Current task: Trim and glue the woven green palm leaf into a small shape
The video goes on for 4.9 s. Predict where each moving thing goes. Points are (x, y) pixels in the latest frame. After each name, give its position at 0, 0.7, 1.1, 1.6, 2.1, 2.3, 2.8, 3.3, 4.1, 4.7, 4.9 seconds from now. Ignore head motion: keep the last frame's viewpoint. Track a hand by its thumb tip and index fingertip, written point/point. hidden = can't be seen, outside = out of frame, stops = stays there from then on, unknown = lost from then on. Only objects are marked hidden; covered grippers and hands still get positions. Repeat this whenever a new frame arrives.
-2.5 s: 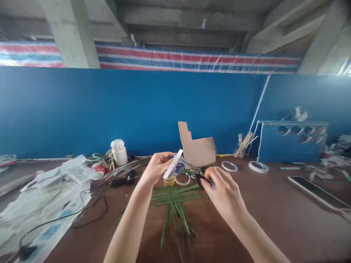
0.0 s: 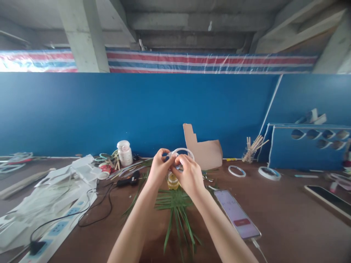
white double-sided tape roll: (183, 158) (189, 151) (191, 156) (195, 167) (194, 175) (195, 179) (196, 182) stops
left hand: (177, 155)/(172, 154) (174, 153)/(179, 158) (183, 160)/(189, 164) (185, 162)/(190, 165) (174, 152)/(178, 152) (168, 149)/(169, 150) (186, 159)/(187, 158) (189, 162)/(192, 162) (189, 163)/(191, 164) stops
right hand: (174, 165)/(175, 166) (190, 158)/(194, 160) (192, 159)/(198, 159) (193, 156)/(199, 157) (192, 159)/(198, 157) (191, 161)/(197, 161) (190, 163)/(197, 162) stops

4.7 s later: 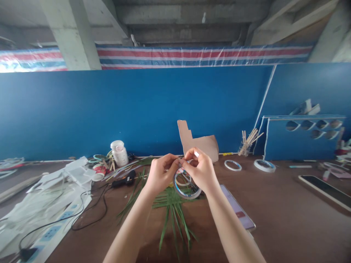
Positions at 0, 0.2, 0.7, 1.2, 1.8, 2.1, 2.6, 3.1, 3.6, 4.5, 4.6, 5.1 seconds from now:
white double-sided tape roll: (188, 183) (187, 183) (187, 183) (183, 183) (179, 176) (179, 177) (179, 173) (179, 167) (181, 162) (180, 158) (178, 159) (175, 167)
left hand: (180, 161)/(182, 163) (180, 161)/(181, 163) (179, 160)/(180, 163) (174, 157)/(174, 162) (170, 156)/(170, 158) (169, 156)/(170, 157) (163, 152)/(164, 156) (163, 151)/(167, 157) (163, 150)/(166, 158) (170, 157)/(171, 157) (174, 161)/(175, 161) (176, 156)/(179, 164)
right hand: (182, 161)/(187, 161) (183, 162)/(186, 162) (182, 161)/(186, 162) (179, 161)/(180, 162) (174, 162)/(176, 163) (174, 162)/(176, 163) (178, 159)/(180, 159) (179, 159)/(180, 159) (180, 159)/(179, 160) (185, 158)/(181, 159) (184, 158)/(180, 159) (180, 162)/(177, 159)

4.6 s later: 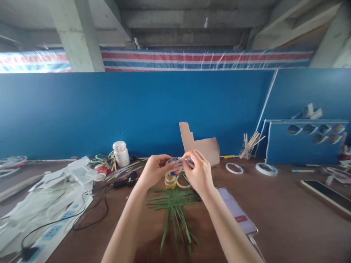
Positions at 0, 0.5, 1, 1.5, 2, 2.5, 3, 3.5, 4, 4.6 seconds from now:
white double-sided tape roll: (181, 161) (178, 168) (182, 170) (182, 165) (181, 167) (179, 164) (179, 164) (179, 163) (179, 164) (186, 172)
left hand: (177, 163)/(178, 163) (180, 158)/(181, 166) (184, 165)/(186, 162) (182, 162)/(182, 157) (179, 161)/(181, 154) (179, 162)/(181, 155) (180, 163)/(183, 156) (179, 160)/(182, 155) (178, 160)/(181, 155) (178, 158)/(184, 156)
right hand: (187, 160)/(183, 161) (183, 164)/(180, 161) (189, 162)/(186, 162) (190, 157)/(191, 158) (189, 158)/(191, 159) (186, 160)/(185, 161) (188, 161)/(186, 163) (204, 152)/(205, 152) (189, 156)/(195, 157) (192, 157)/(198, 157)

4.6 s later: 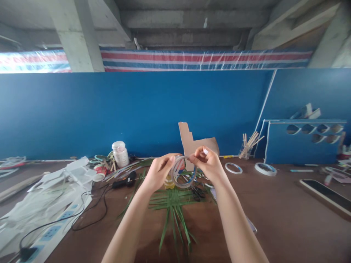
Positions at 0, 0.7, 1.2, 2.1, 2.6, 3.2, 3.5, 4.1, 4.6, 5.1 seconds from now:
white double-sided tape roll: (184, 172) (186, 176) (187, 177) (189, 180) (192, 180) (192, 181) (192, 182) (191, 182) (186, 177) (165, 160)
left hand: (177, 157)/(182, 156) (177, 160)/(183, 158) (178, 159)/(184, 157) (181, 165)/(187, 159) (178, 163)/(185, 159) (180, 166)/(189, 160) (184, 166)/(190, 161) (183, 169)/(189, 159) (181, 166)/(185, 159) (172, 158)/(176, 154)
right hand: (190, 157)/(197, 157) (190, 159)/(194, 159) (190, 158)/(196, 159) (192, 160)/(196, 161) (194, 160)/(198, 161) (194, 161)/(198, 161) (195, 161)/(199, 161) (194, 161)/(198, 162) (195, 157)/(199, 159) (197, 189)/(197, 187)

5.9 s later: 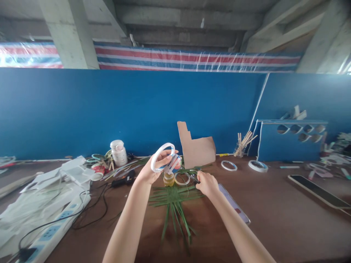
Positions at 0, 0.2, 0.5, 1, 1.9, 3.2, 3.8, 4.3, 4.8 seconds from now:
white double-sided tape roll: (163, 158) (164, 158) (166, 160) (170, 163) (174, 167) (182, 172) (179, 158) (178, 154) (183, 149)
black-handled scissors: (194, 180) (196, 174) (204, 168) (198, 174) (197, 174) (193, 186) hidden hidden (199, 188)
left hand: (173, 157)/(178, 152) (172, 157)/(177, 152) (174, 158)/(178, 153) (177, 160)/(180, 153) (180, 161)/(180, 152) (180, 163)/(177, 149) (173, 153)/(169, 148) (168, 148)/(167, 148) (165, 147)/(168, 147)
right hand: (201, 184)/(200, 181) (204, 177)/(205, 175) (210, 174)/(216, 176) (207, 180)/(211, 183) (204, 179)/(206, 182) (196, 191)/(198, 189) (177, 166)/(181, 170) (169, 162)/(169, 164) (182, 156)/(187, 158)

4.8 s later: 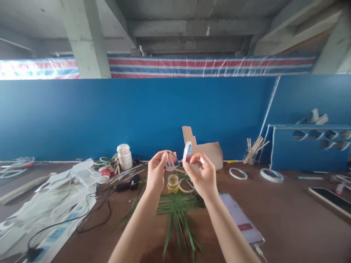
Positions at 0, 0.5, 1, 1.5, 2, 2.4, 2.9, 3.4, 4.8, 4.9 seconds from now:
white double-sided tape roll: (187, 155) (186, 158) (190, 166) (191, 175) (201, 176) (202, 183) (201, 186) (201, 187) (193, 179) (193, 179)
left hand: (168, 152)/(172, 153) (183, 166)/(187, 168) (180, 163)/(184, 166) (180, 159)/(181, 158) (175, 157)/(173, 158) (185, 163)/(188, 162) (188, 164)/(188, 164) (190, 166)/(188, 165) (180, 162)/(180, 162) (179, 162)/(180, 162)
right hand: (186, 163)/(192, 165) (188, 167)/(195, 166) (190, 162)/(197, 162) (186, 163)/(195, 162) (196, 164)/(203, 164) (194, 168)/(201, 167) (196, 167)/(200, 168) (195, 168)/(199, 168) (193, 169)/(193, 172) (193, 169)/(192, 173)

